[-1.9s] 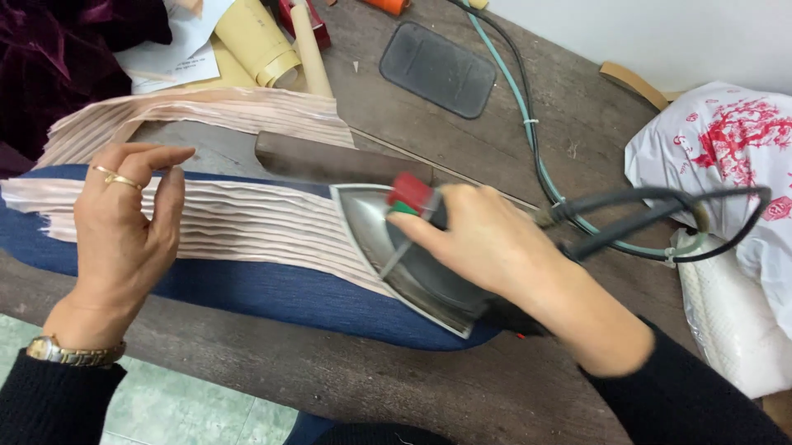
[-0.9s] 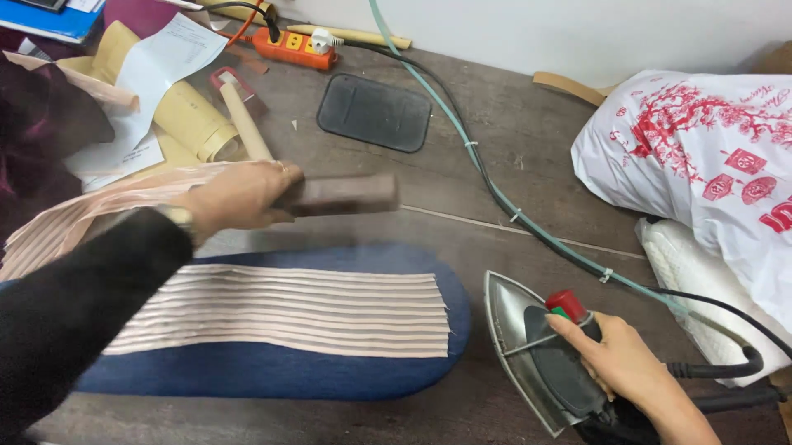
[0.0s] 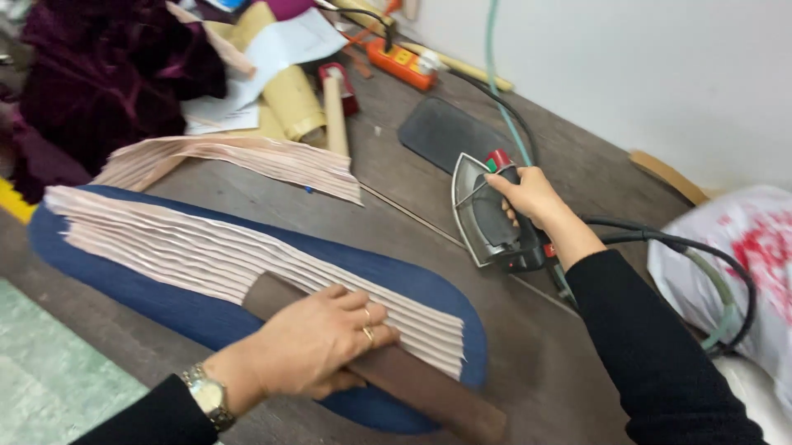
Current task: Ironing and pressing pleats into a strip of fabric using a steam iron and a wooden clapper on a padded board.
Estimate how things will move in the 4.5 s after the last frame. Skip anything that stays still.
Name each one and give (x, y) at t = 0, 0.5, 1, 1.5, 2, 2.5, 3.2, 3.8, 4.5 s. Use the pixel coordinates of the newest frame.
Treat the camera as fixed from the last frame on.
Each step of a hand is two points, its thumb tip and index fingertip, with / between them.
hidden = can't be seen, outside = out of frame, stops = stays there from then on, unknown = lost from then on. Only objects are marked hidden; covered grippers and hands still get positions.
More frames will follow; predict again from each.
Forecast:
steam iron with black handle: (497, 216) (473, 196) (480, 192) stops
dark wooden clapper: (371, 358) (377, 338) (345, 207) (372, 235) (362, 228) stops
pale pink pleated fabric strip: (254, 266) (254, 266) (254, 266) (261, 277) (307, 297) (319, 330) (317, 297) stops
left hand: (359, 384)/(392, 338) (368, 364)/(383, 324) (341, 232)/(359, 204) (360, 241)/(376, 219) (235, 228)/(232, 216) (261, 272)/(258, 257) (265, 251)/(264, 229) (351, 348)/(353, 343) (376, 353)/(368, 352)
right hand: (488, 176)/(499, 186) (470, 165)/(494, 173) (482, 303)/(478, 296) (436, 332)/(454, 320) (498, 349)/(500, 354) (527, 367)/(534, 353) (484, 322)/(498, 313) (394, 376)/(398, 360) (400, 361)/(400, 361)

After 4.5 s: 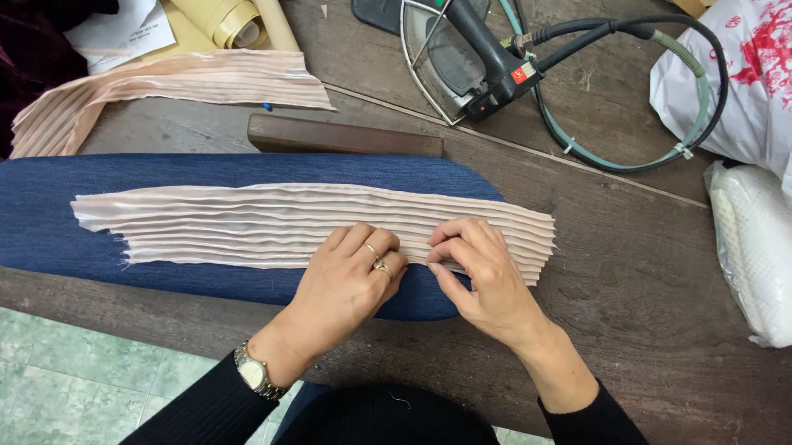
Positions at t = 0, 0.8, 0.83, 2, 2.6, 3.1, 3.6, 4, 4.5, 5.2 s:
pale pink pleated fabric strip: (317, 222) (319, 227) (319, 227) (313, 224) (306, 224) (310, 223) (309, 222) (309, 222) (301, 223) (296, 227)
left hand: (403, 264)/(395, 265) (396, 295)/(396, 277) (394, 299)/(397, 279) (396, 263)/(397, 271) (399, 266)/(403, 191) (399, 266)/(406, 189) (396, 266)/(419, 194) (398, 266)/(419, 196) (398, 267)/(419, 193) (402, 242)/(421, 196)
right hand: (431, 264)/(431, 264) (413, 195)/(413, 197) (414, 195)/(414, 198) (414, 177)/(417, 181) (421, 164)/(423, 161) (466, 196)/(471, 194) (477, 186)/(478, 178) (473, 209)/(463, 205) (456, 210)/(463, 157) (428, 3)/(450, 28)

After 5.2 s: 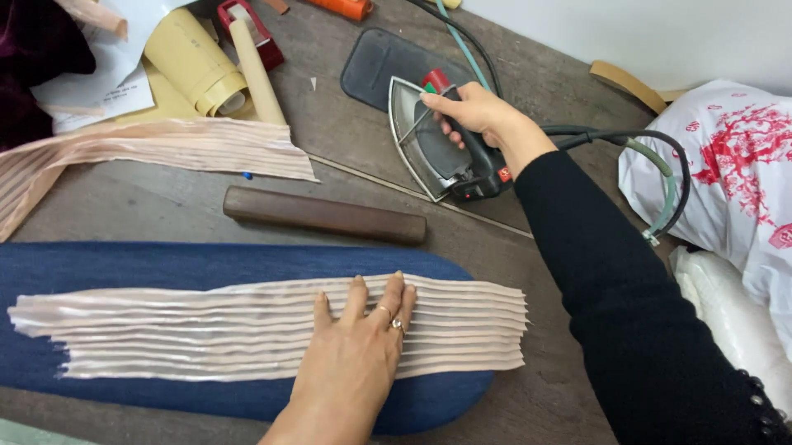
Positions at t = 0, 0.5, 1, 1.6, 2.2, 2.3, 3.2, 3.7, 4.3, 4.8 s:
steam iron with black handle: (448, 142) (601, 242) (537, 399) (517, 400) (494, 393) (491, 394) (472, 389) stops
pale pink pleated fabric strip: (275, 329) (275, 329) (275, 329) (275, 329) (271, 329) (268, 327) (284, 327) (286, 318) (297, 314) (284, 315)
left hand: (387, 337)/(408, 287) (382, 346)/(415, 277) (376, 363)/(410, 283) (399, 370)/(394, 284) (389, 373)/(364, 279) (382, 370)/(365, 284) (318, 278)/(306, 275) (310, 270)/(308, 268) (307, 261)/(306, 275) (288, 369)/(306, 358)
right hand: (421, 98)/(441, 121) (585, 161)/(621, 231) (515, 333)/(563, 399) (487, 339)/(536, 390) (463, 336)/(511, 371) (460, 335)/(508, 370) (439, 333)/(489, 367) (439, 334)/(485, 362) (441, 333)/(492, 370) (446, 334)/(498, 375)

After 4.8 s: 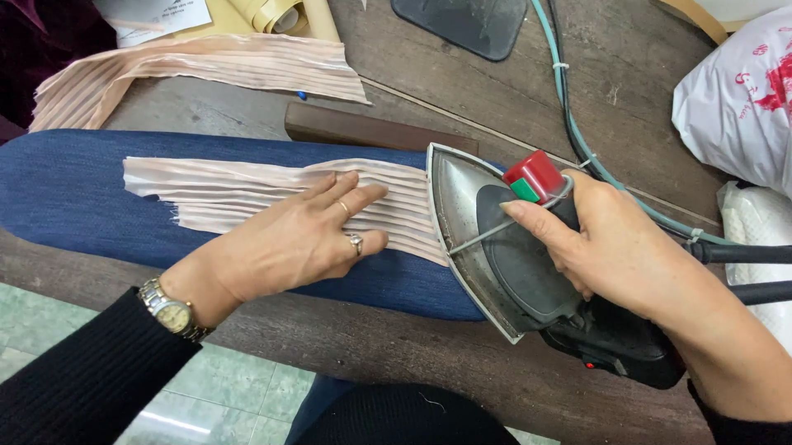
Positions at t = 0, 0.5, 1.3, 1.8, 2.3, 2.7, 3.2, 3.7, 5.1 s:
steam iron with black handle: (530, 250) (531, 250) (527, 248) (518, 245) (554, 250) (583, 260) (556, 252) (545, 248) (626, 285)
pale pink pleated fabric strip: (346, 200) (345, 204) (335, 210) (334, 209) (334, 209) (330, 211) (331, 205) (330, 203) (365, 208)
left hand: (351, 250)/(368, 238) (356, 248)/(365, 236) (357, 265)/(368, 248) (359, 272)/(375, 240) (387, 211)/(394, 170) (388, 217)/(391, 167) (406, 242)/(400, 174) (407, 253)/(382, 166) (279, 176)/(277, 171)
right hand: (509, 205)/(559, 239) (509, 205)/(558, 237) (503, 204)/(549, 234) (493, 204)/(538, 231) (535, 201)/(597, 255) (570, 219)/(613, 250) (540, 211)/(587, 236) (526, 204)/(566, 230) (611, 215)/(658, 264)

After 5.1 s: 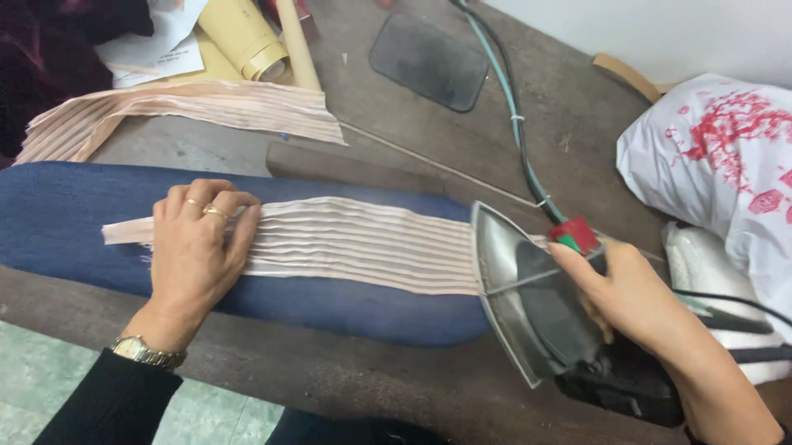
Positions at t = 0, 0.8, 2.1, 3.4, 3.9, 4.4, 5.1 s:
steam iron with black handle: (563, 309) (436, 89) (403, 83) stops
dark wooden clapper: (359, 173) (359, 173) (405, 254) hidden hidden hidden hidden
pale pink pleated fabric strip: (332, 239) (309, 237) (309, 237) (311, 249) (339, 250) (347, 259) (357, 258)
left hand: (254, 209)/(252, 204) (258, 215)/(245, 202) (254, 214)/(241, 203) (303, 207)/(284, 187) (371, 227)/(367, 212) (373, 228)/(379, 219) (344, 245)/(335, 223)
right hand: (549, 247)/(589, 290) (409, 38)/(439, 61) (444, 296)/(433, 232) unknown

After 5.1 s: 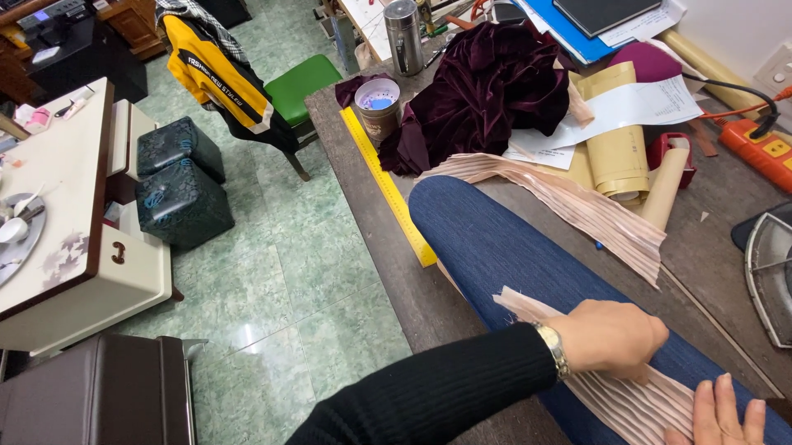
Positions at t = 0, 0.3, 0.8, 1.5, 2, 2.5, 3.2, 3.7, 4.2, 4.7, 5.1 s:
pale pink pleated fabric strip: (637, 398) (631, 390) (633, 377) (625, 364) (628, 369) (645, 386) (655, 397) (665, 408) (715, 429) stops
left hand: (644, 378)/(639, 352) (590, 340)/(596, 327) (558, 293)/(553, 286) (566, 248)/(556, 255) (558, 260)/(551, 258) (586, 323)/(592, 325) (618, 415)/(614, 411) (610, 398)/(620, 398) (610, 407)/(608, 403) (622, 416)/(606, 414) (622, 416)/(604, 415)
right hand: (671, 424)/(703, 384) (668, 433)/(693, 389) (671, 427)/(706, 383) (665, 430)/(687, 389) (665, 427)/(695, 385) (727, 417)/(735, 373) (681, 367)/(679, 357) (678, 362)/(679, 360) (705, 362)/(698, 361) (687, 371)/(683, 368) (676, 384)/(679, 382)

